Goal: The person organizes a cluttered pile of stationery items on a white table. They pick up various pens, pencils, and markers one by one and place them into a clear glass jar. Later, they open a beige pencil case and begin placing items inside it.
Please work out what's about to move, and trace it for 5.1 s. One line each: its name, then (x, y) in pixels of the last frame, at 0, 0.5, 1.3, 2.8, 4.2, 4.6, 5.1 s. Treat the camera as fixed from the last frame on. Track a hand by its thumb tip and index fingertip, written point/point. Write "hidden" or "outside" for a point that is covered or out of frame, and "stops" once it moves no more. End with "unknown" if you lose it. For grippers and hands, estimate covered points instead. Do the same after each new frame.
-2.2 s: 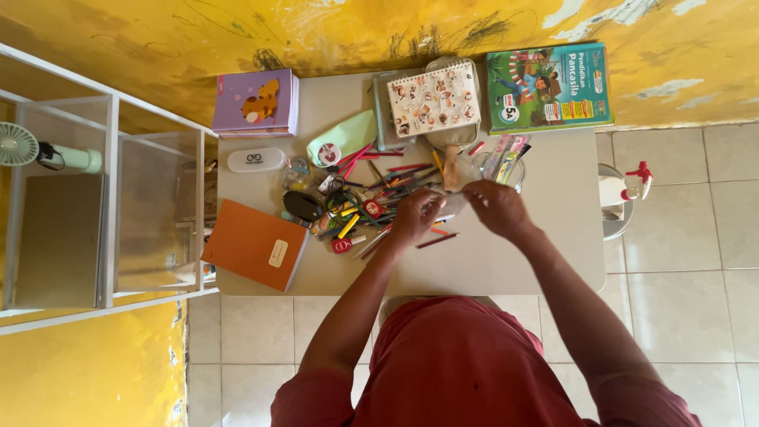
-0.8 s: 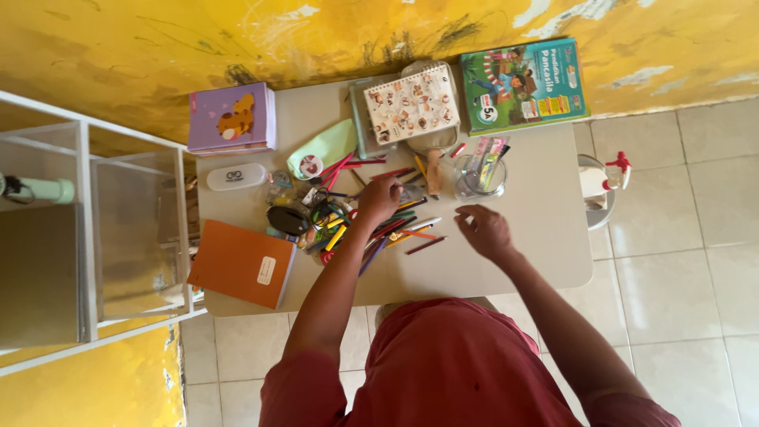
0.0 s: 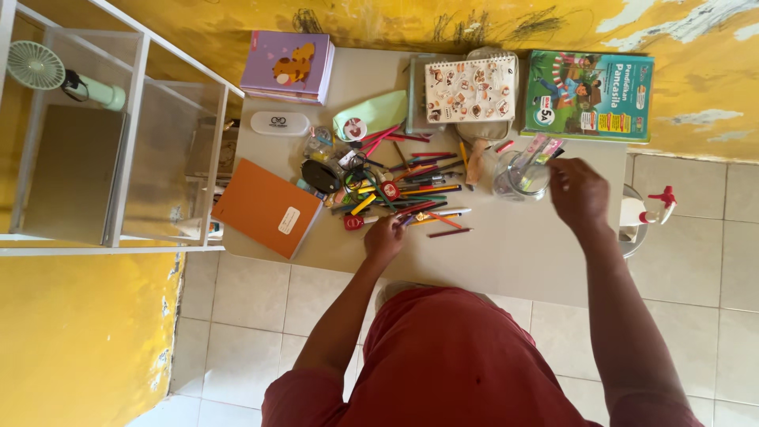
clear plastic ruler: (536, 176) (510, 179) hidden hidden hidden hidden hidden
white pen: (442, 213) (442, 213) (433, 219) (484, 206) (523, 172) hidden hidden
left hand: (401, 227)/(397, 223) (390, 235)/(386, 228) (389, 229)/(384, 221) (483, 215)/(482, 210) (439, 223)/(436, 218) (452, 174)/(447, 177) (467, 146)/(455, 151)
right hand: (554, 170)/(550, 164) (511, 175)/(511, 172) (457, 215)/(454, 211) (503, 202)/(511, 179) (519, 172)/(527, 162) (530, 177)/(536, 170) (527, 222)/(531, 218)

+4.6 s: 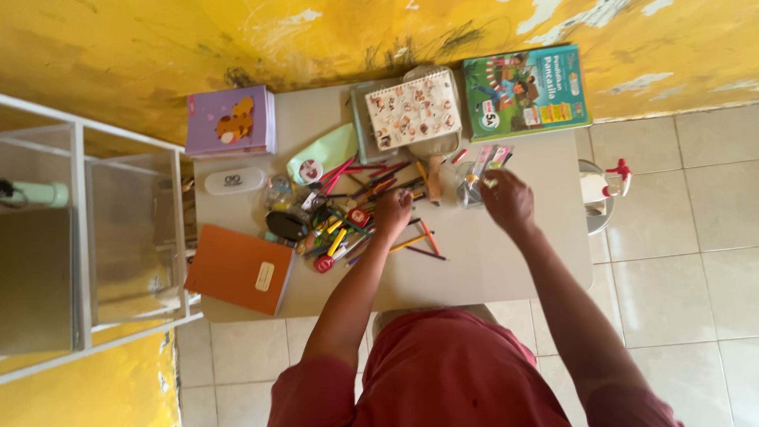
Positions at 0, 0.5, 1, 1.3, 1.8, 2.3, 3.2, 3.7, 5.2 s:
yellow pen with dark tip: (422, 174) (416, 183) (410, 193) (426, 219) (505, 178) (477, 183) (486, 190) (486, 190) hidden
yellow and black pencil: (398, 202) (398, 202) (398, 202) (398, 202) (398, 202) (398, 202) (408, 197) (405, 192) (498, 183)
left hand: (410, 194)/(407, 197) (419, 161)/(410, 167) (392, 175)/(394, 186) (404, 209)/(410, 219) (420, 248)/(420, 249) (398, 239)/(393, 240) (407, 200)/(407, 199) (416, 192)/(412, 189) (478, 184)/(485, 173)
right hand: (482, 184)/(486, 176) (490, 230)/(493, 224) (444, 236)/(449, 212) (442, 231)/(440, 219) (525, 171)/(529, 160) (480, 174)/(485, 170) (495, 228)/(499, 224) (457, 227)/(457, 215) (509, 160)/(513, 156)

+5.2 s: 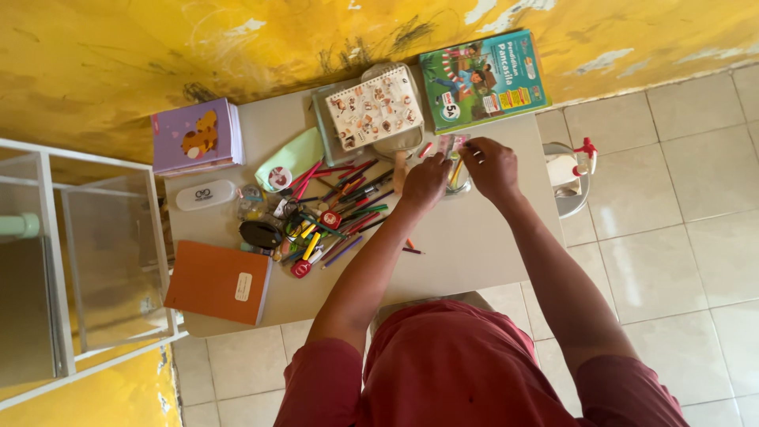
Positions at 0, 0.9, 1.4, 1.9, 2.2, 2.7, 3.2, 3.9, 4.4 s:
yellow pencil: (375, 241) (375, 241) (375, 241) (375, 241) (363, 246) (353, 236) (391, 206) (441, 170) (441, 173)
left hand: (441, 175)/(446, 164) (413, 167)/(413, 157) (346, 203)/(344, 203) (342, 243)/(341, 243) (341, 267)/(338, 266) (347, 245)/(346, 242) (378, 227)/(378, 225) (361, 199)/(360, 200) (369, 186)/(367, 187)
right hand: (463, 149)/(466, 145) (446, 163)/(452, 158) (439, 219)/(443, 213) (389, 248)/(386, 243) (379, 247)/(379, 237) (376, 246)/(360, 227) (404, 197)/(402, 195) (450, 157)/(456, 155) (449, 162)/(459, 158)

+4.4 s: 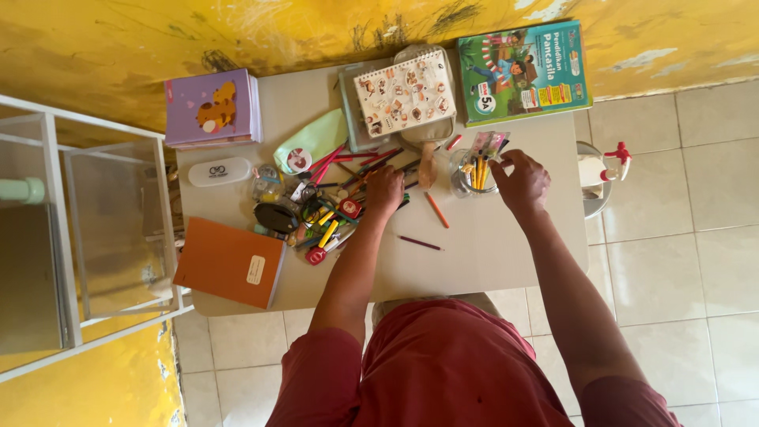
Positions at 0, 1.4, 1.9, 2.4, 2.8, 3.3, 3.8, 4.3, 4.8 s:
black marker: (395, 176) (451, 185) (519, 150) (505, 152) (505, 152) (505, 152) (505, 152) (505, 152) hidden
clear pen with black cap: hidden hidden hidden hidden hidden (404, 170) (426, 220) (462, 206) (513, 170)
left hand: (401, 179)/(399, 180) (456, 196)/(454, 189) (384, 184)/(384, 184) (383, 192)/(383, 192) (393, 187)/(391, 189) (399, 171)/(396, 170) (425, 199)/(428, 191) (455, 219)/(456, 210) (414, 231)/(412, 225)
right hand: (493, 164)/(504, 160) (463, 191)/(463, 182) (518, 156)/(522, 152) (502, 164)/(510, 157) (512, 185)/(520, 179) (490, 223)/(493, 217) (442, 200)/(441, 184) (471, 196)/(471, 186) (520, 162)/(526, 153)

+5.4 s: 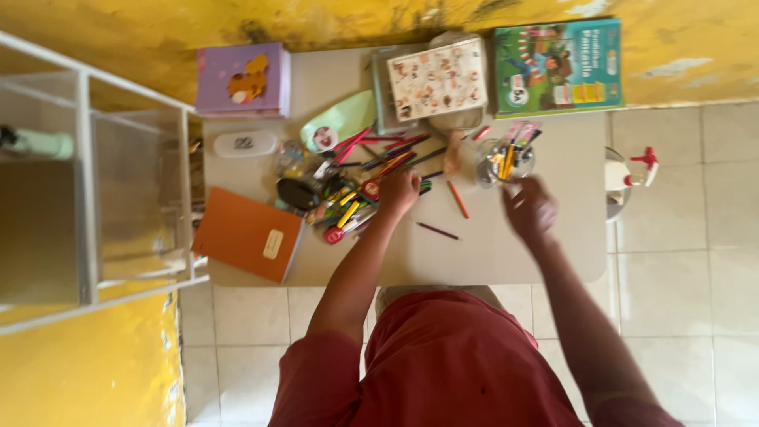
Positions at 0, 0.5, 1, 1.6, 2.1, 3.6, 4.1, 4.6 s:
black pen: hidden (420, 155) (434, 189) (510, 169) (532, 167) (534, 164) (534, 164) hidden
red-capped pen: hidden hidden hidden hidden hidden (415, 166) (462, 194) (527, 151)
left hand: (418, 177)/(412, 177) (420, 157)/(417, 158) (426, 203)/(422, 199) (440, 218)/(432, 209) (411, 235)/(404, 230) (420, 169)/(421, 166) (466, 205)/(466, 196) (425, 227)/(423, 222)
right hand: (504, 190)/(511, 184) (494, 231)/(497, 226) (464, 201)/(468, 185) (526, 160)/(526, 157) (536, 156)/(544, 153) (459, 216)/(463, 201) (474, 202)/(474, 192) (544, 145)/(552, 142)

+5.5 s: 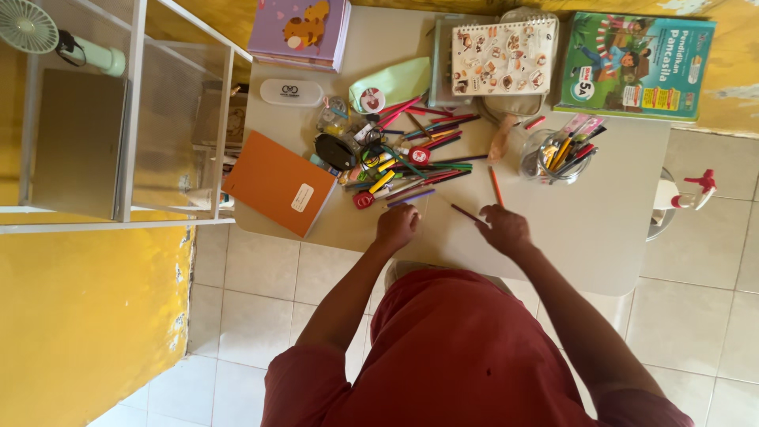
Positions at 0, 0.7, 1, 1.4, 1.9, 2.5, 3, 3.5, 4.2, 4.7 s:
orange colored pencil: (496, 187) (496, 187) (488, 171) hidden hidden hidden hidden (492, 172) stops
maroon colored pencil: (467, 215) (459, 191) (461, 182) (454, 182) (463, 191) (473, 200) stops
green colored pencils: (451, 167) (451, 167) (451, 167) (446, 160) (451, 155) (469, 139) (465, 134) (465, 134) (465, 134) hidden
yellow marker: (381, 181) (381, 181) (381, 181) (391, 171) (397, 165) (402, 173) (391, 172) stops
white tube with round red cap: (364, 199) (362, 194) (361, 192) (366, 190) (371, 188) (378, 186) (378, 186) (378, 186) (378, 186) hidden
left hand: (418, 217)/(414, 216) (370, 200)/(360, 184) (369, 200)/(359, 183) (385, 189)/(382, 180) (387, 167)/(381, 148) (389, 167)/(392, 153) (375, 170)/(378, 158) (372, 174)/(374, 160) (375, 181)/(373, 170) (405, 165)/(394, 143)
right hand: (478, 224)/(483, 218) (466, 196)/(468, 192) (470, 181)/(473, 179) (452, 180)/(452, 165) (458, 172)/(454, 166) (480, 158)/(478, 154) (451, 153)/(453, 152) (430, 165)/(423, 160) (431, 158)/(431, 155) (440, 161)/(439, 158)

